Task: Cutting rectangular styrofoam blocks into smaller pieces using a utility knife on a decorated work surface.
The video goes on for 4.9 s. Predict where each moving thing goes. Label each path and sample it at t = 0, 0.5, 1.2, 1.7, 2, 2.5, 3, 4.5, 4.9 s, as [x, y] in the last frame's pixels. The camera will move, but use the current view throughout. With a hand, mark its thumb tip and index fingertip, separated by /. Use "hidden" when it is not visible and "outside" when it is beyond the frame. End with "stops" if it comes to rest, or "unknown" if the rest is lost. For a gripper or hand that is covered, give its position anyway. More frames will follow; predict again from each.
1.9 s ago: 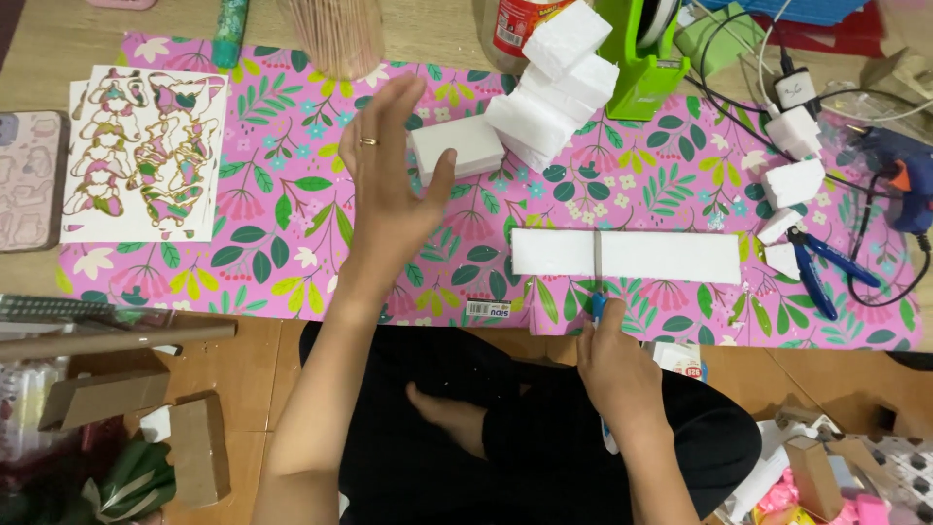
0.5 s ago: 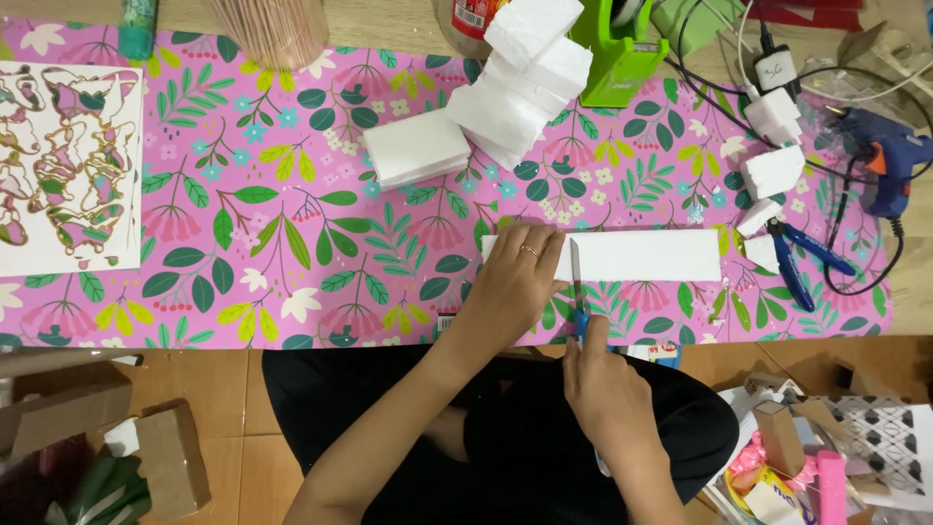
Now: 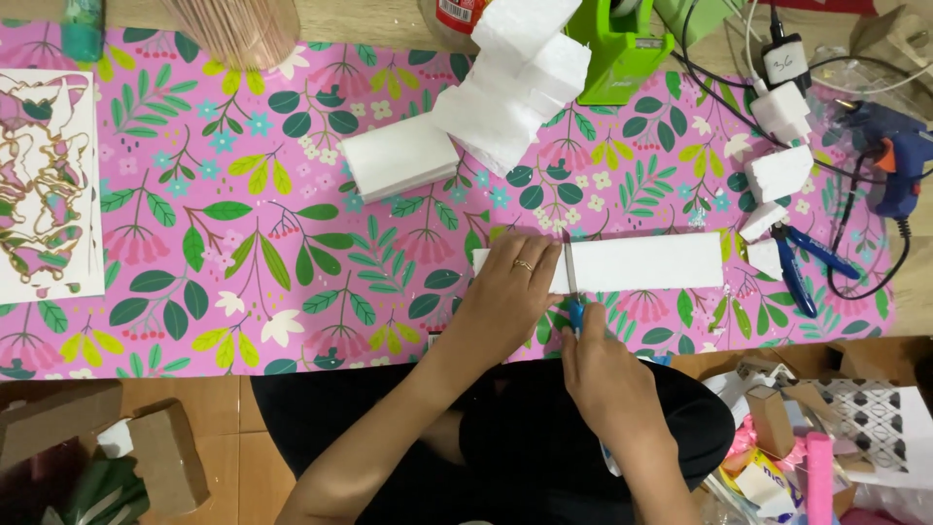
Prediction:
blue utility knife: [576, 315] [588, 345] [588, 358] [583, 349] [581, 341] [585, 346] [589, 352] [594, 346] [589, 331]
left hand: [556, 299]/[555, 241] [568, 289]/[564, 239] [566, 292]/[565, 241] [563, 292]/[561, 238] [562, 293]/[559, 237] [569, 302]/[562, 246] [567, 302]/[567, 250] [572, 288]/[559, 249] [572, 288]/[557, 250]
right hand: [567, 338]/[590, 324] [579, 365]/[605, 364] [579, 380]/[604, 373] [570, 370]/[597, 366] [568, 361]/[593, 357] [574, 367]/[600, 361] [578, 374]/[603, 358] [581, 368]/[609, 356] [578, 353]/[605, 343]

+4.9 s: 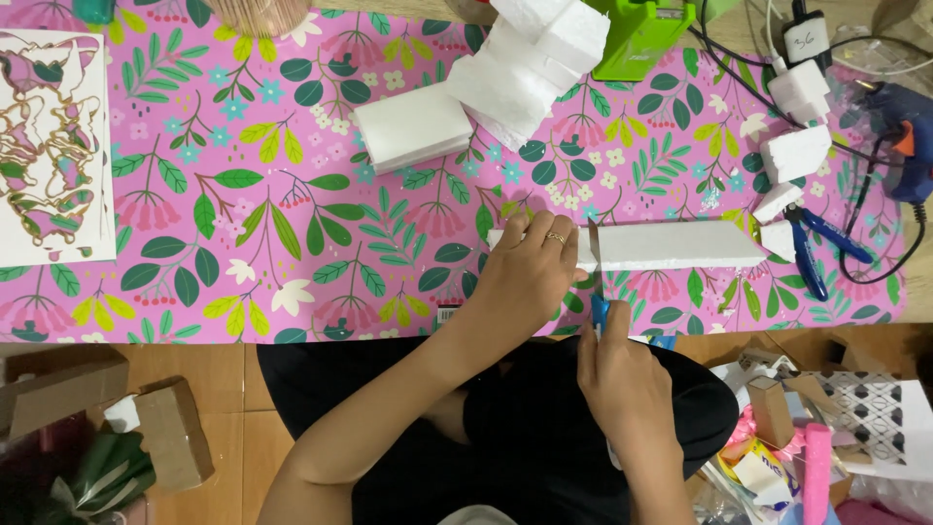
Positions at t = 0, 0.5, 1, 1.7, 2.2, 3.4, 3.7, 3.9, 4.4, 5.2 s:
blue utility knife: [599, 312] [590, 325] [584, 354] [585, 344] [585, 321] [592, 305] [593, 329] [591, 327] [586, 300] [583, 301]
long white styrofoam strip: [624, 246] [616, 259] [613, 274] [607, 270] [612, 266] [629, 258] [628, 251] [625, 249] [625, 243] [626, 260]
left hand: [584, 267]/[570, 227] [558, 276]/[557, 244] [549, 272]/[557, 243] [545, 271]/[554, 247] [549, 274]/[553, 264] [562, 231]/[570, 241] [561, 237]/[570, 230] [562, 241]/[569, 230] [563, 242]/[568, 239] [555, 233]/[561, 247]
right hand: [587, 334]/[614, 325] [578, 345]/[601, 334] [569, 372]/[590, 368] [571, 364]/[596, 358] [572, 344]/[602, 335] [580, 324]/[594, 321] [577, 351]/[606, 345] [578, 346]/[603, 339] [573, 326]/[598, 314] [575, 321]/[585, 324]

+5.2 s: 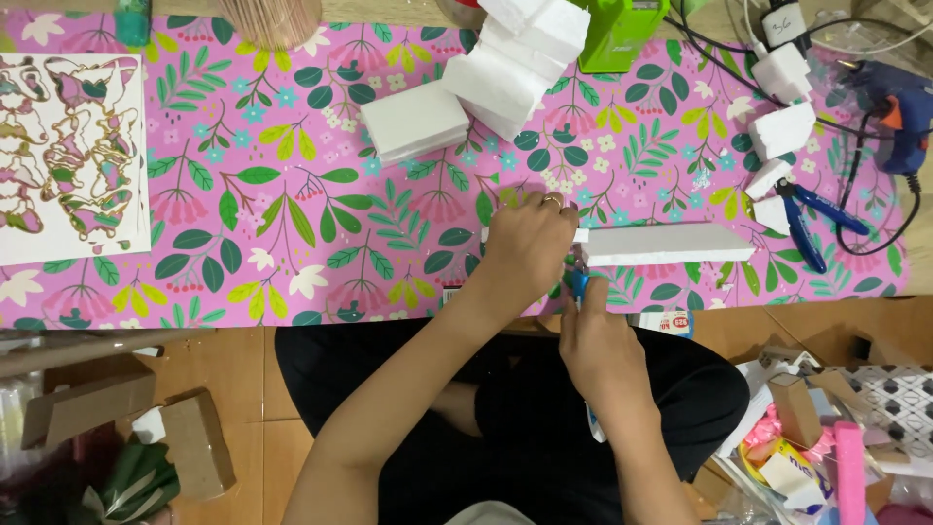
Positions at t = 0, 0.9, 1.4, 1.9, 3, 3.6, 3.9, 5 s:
long white styrofoam strip: [617, 245] [620, 239] [625, 243] [616, 239] [654, 224] [643, 202] stops
short white styrofoam block: hidden hidden hidden hidden [533, 221] [518, 221] stops
left hand: [548, 222]/[555, 235] [544, 236]/[556, 234] [546, 237]/[559, 229] [540, 230]/[553, 231] [551, 230]/[536, 215] [539, 230]/[522, 218] [534, 243]/[524, 211] [539, 240]/[533, 210]
right hand: [572, 306]/[582, 309] [570, 288]/[583, 296] [575, 321]/[588, 328] [572, 310]/[579, 320] [571, 307]/[582, 317] [563, 312]/[574, 323] [557, 315]/[576, 307] [556, 305]/[570, 314]

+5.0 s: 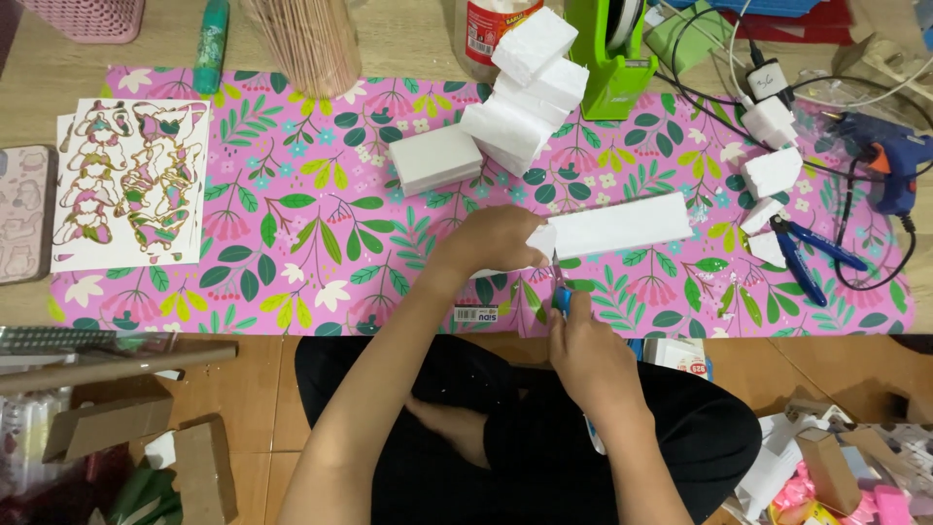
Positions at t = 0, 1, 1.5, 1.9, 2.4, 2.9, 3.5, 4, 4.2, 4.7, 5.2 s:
blue utility knife: [563, 302] [697, 380] [697, 367] [671, 318] [641, 302] [639, 298] [632, 296] [624, 295] [625, 295] [627, 293] [633, 292]
short white styrofoam block: [519, 246] [616, 211] [622, 216] [590, 225] [575, 228] [573, 229] [577, 236] [575, 235] [564, 224] [423, 142] [431, 141]
left hand: [540, 259]/[536, 235] [627, 244]/[633, 177] [628, 252]/[621, 168] [556, 272]/[532, 199] [548, 263]/[535, 206] [545, 262]/[533, 209] [544, 266]/[538, 212] [543, 266]/[536, 213] [534, 261]/[524, 202] [414, 194]/[374, 140] [410, 200]/[377, 150]
right hand: [556, 315]/[569, 326] [687, 372]/[679, 391] [689, 362]/[681, 372] [657, 313]/[661, 329] [629, 307]/[634, 316] [628, 300]/[636, 314] [622, 299]/[631, 310] [616, 301]/[633, 309] [617, 305]/[636, 309] [619, 309]/[640, 305] [626, 305]/[644, 314]

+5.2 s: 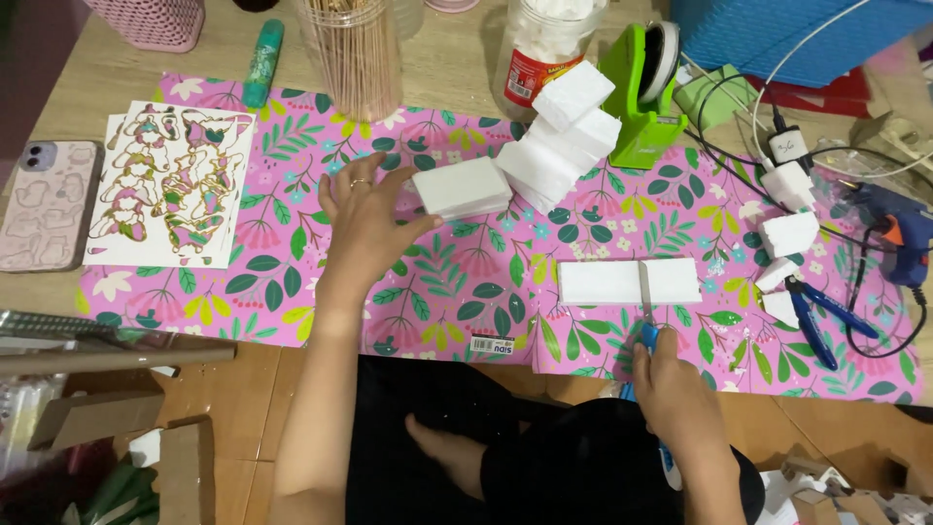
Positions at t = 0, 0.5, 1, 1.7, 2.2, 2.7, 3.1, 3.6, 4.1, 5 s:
blue utility knife: [649, 338] [647, 340] [641, 341] [646, 376] [641, 365] [635, 354] [634, 341] [636, 368] [633, 392] [630, 362]
long white styrofoam strip: [628, 281] [628, 281] [632, 284] [629, 282] [626, 278] [623, 277] [624, 277] [632, 311] [631, 318] [627, 309]
left hand: [440, 224]/[414, 173] [486, 209]/[468, 154] [622, 309]/[631, 265] [629, 304]/[625, 266] [629, 297]/[621, 263] [626, 296]/[617, 261] [626, 297]/[616, 263] [615, 311]/[626, 286] [614, 316]/[626, 291] [609, 315]/[617, 288]
right hand: [641, 351]/[657, 362] [636, 354]/[659, 358] [631, 356]/[644, 364] [637, 390]/[659, 392] [632, 380]/[653, 379] [625, 366]/[649, 366] [624, 354]/[647, 354] [626, 380]/[649, 376] [623, 407]/[641, 411] [620, 379]/[644, 371]

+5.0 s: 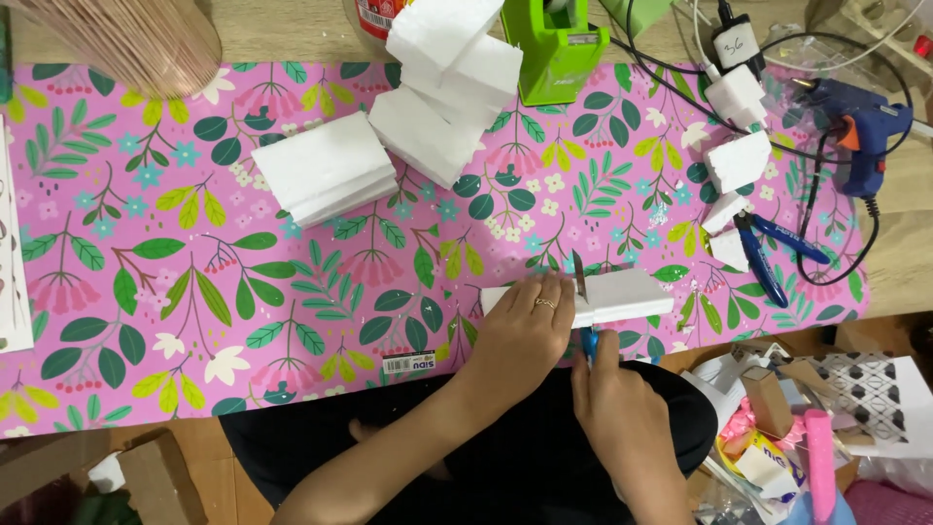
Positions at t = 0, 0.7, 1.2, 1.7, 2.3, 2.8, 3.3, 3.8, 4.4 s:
blue utility knife: [590, 341] [589, 336] [587, 319] [585, 303] [591, 325] [584, 293] [590, 317] [595, 328] [596, 337]
long white styrofoam strip: [579, 299] [581, 286] [577, 261] [578, 256] [578, 250] [579, 249] [581, 247] [584, 256] [586, 255]
left hand: [559, 306]/[565, 273] [553, 282]/[557, 274] [554, 267]/[552, 261] [561, 269]/[555, 251] [559, 264]/[555, 246] [565, 266]/[557, 246] [561, 259]/[557, 244] [564, 266]/[563, 246] [564, 269]/[561, 253]
right hand: [580, 365]/[607, 350] [581, 361]/[606, 354] [579, 340]/[593, 344] [579, 315]/[590, 325] [582, 340]/[595, 344] [580, 307]/[593, 318] [581, 335]/[594, 344] [585, 346]/[597, 351] [586, 357]/[598, 363]

